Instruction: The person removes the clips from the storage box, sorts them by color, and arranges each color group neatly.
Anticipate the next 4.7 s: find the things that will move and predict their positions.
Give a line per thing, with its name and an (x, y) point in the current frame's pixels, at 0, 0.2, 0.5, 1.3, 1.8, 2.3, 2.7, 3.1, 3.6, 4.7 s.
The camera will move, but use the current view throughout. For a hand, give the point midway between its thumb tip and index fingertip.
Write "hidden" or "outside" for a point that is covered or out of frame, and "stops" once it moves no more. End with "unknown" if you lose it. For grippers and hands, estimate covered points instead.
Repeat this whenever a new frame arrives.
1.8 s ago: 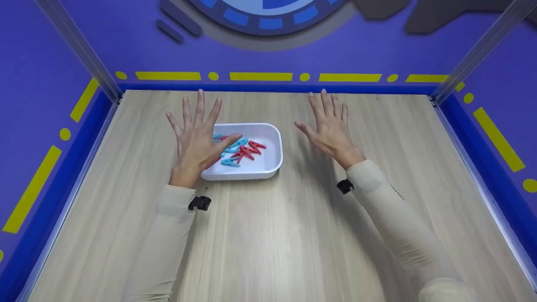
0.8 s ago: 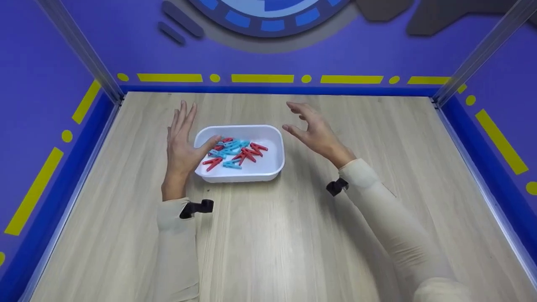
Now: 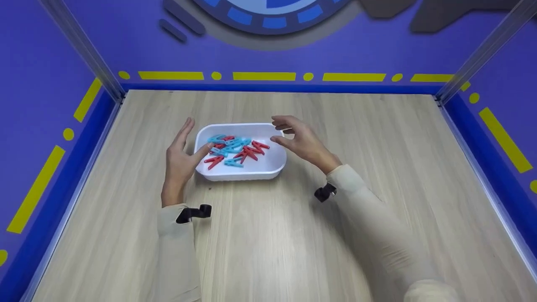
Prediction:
red clothespin: (252, 153) (252, 153) (252, 153) (252, 153) (252, 151) (252, 151) (252, 152) (251, 152) (252, 152) (267, 121)
left hand: (206, 135) (205, 137) (206, 139) (209, 144) (205, 145) stops
right hand: (275, 132) (273, 135) (266, 141) (254, 151) (252, 155) (254, 156) (254, 156) (255, 155) (254, 155) (272, 126)

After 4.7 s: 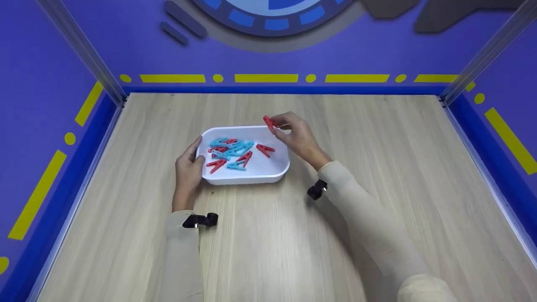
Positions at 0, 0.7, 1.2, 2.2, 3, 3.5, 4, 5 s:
red clothespin: (270, 124) (298, 109) (314, 110) (317, 117) (315, 121) (315, 121) (315, 120) hidden
right hand: (275, 129) (302, 115) (316, 117) (319, 124) (318, 126) (317, 126) (318, 124) (291, 114)

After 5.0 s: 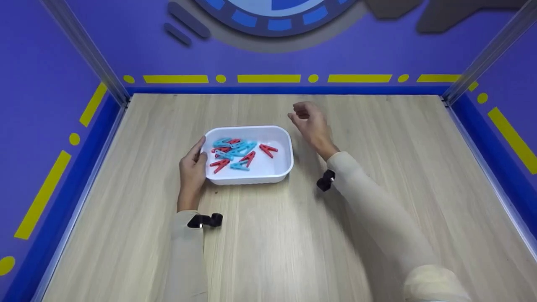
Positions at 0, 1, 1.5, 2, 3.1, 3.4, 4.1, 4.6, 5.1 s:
red clothespin: (268, 150) (268, 150) (268, 150) (268, 150) (265, 149) (267, 149) (264, 147) (263, 142) (264, 139)
right hand: (294, 114) (272, 133) (270, 140) (270, 143) (267, 148) (268, 152) (266, 152) (265, 149) (267, 146)

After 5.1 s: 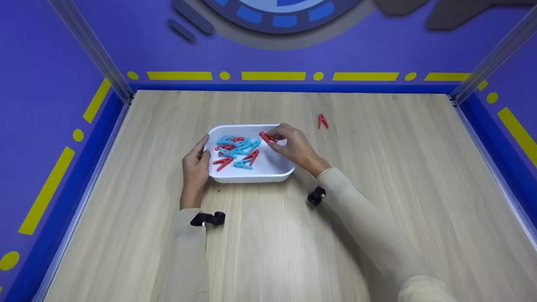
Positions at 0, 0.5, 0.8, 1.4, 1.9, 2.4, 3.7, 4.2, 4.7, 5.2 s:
red clothespin: (268, 138) (281, 124) (293, 118) (319, 114) (334, 115) (337, 117) stops
right hand: (271, 144) (283, 131) (296, 125) (322, 120) (334, 121) (337, 122) (339, 124) (338, 123) (338, 118) (317, 114)

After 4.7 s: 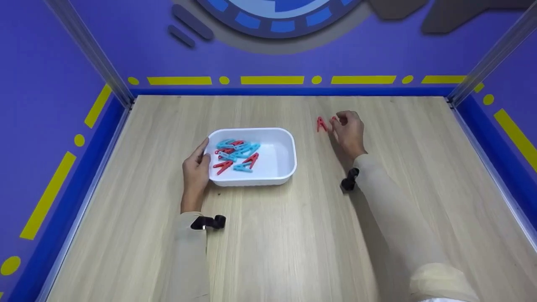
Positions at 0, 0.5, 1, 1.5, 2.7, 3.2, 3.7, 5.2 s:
right hand: (336, 121) (316, 117) (295, 119) (277, 132) (249, 157) (250, 158) (252, 162) (253, 165)

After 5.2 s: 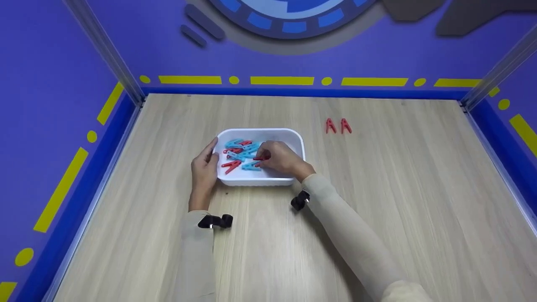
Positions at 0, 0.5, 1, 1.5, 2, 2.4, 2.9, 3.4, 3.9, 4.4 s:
red clothespin: (262, 158) (260, 152) (274, 143) (290, 141) (301, 140) (306, 140) (321, 140) (337, 142) (348, 147) (350, 150)
right hand: (261, 165) (261, 157) (274, 148) (291, 144) (301, 144) (306, 144) (321, 144) (340, 146) (349, 149) (357, 149)

